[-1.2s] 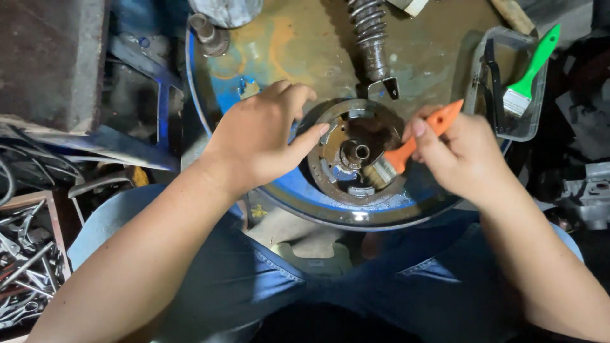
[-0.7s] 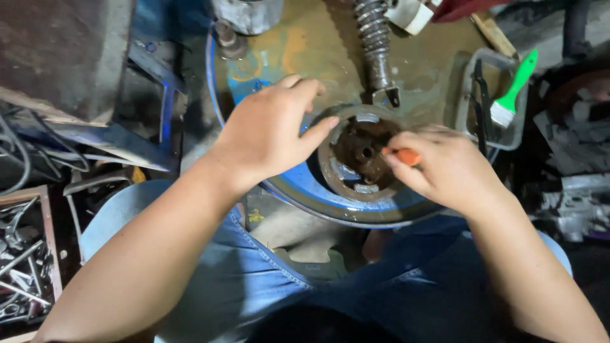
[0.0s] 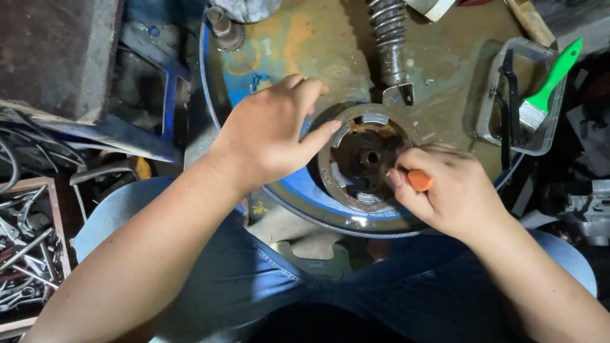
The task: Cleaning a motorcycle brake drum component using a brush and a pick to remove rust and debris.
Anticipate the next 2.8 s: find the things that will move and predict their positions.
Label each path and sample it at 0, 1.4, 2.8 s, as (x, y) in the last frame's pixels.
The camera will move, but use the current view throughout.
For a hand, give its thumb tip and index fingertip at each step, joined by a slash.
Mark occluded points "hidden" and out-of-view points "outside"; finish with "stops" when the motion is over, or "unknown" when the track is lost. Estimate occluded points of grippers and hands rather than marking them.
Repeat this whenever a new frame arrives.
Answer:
orange-handled paintbrush: (410, 177) (454, 172) (418, 166)
left hand: (334, 127)/(316, 106) (337, 133)/(324, 100) (338, 129)/(325, 96)
right hand: (398, 172)/(407, 176) (444, 185)/(451, 177) (409, 170)/(419, 173)

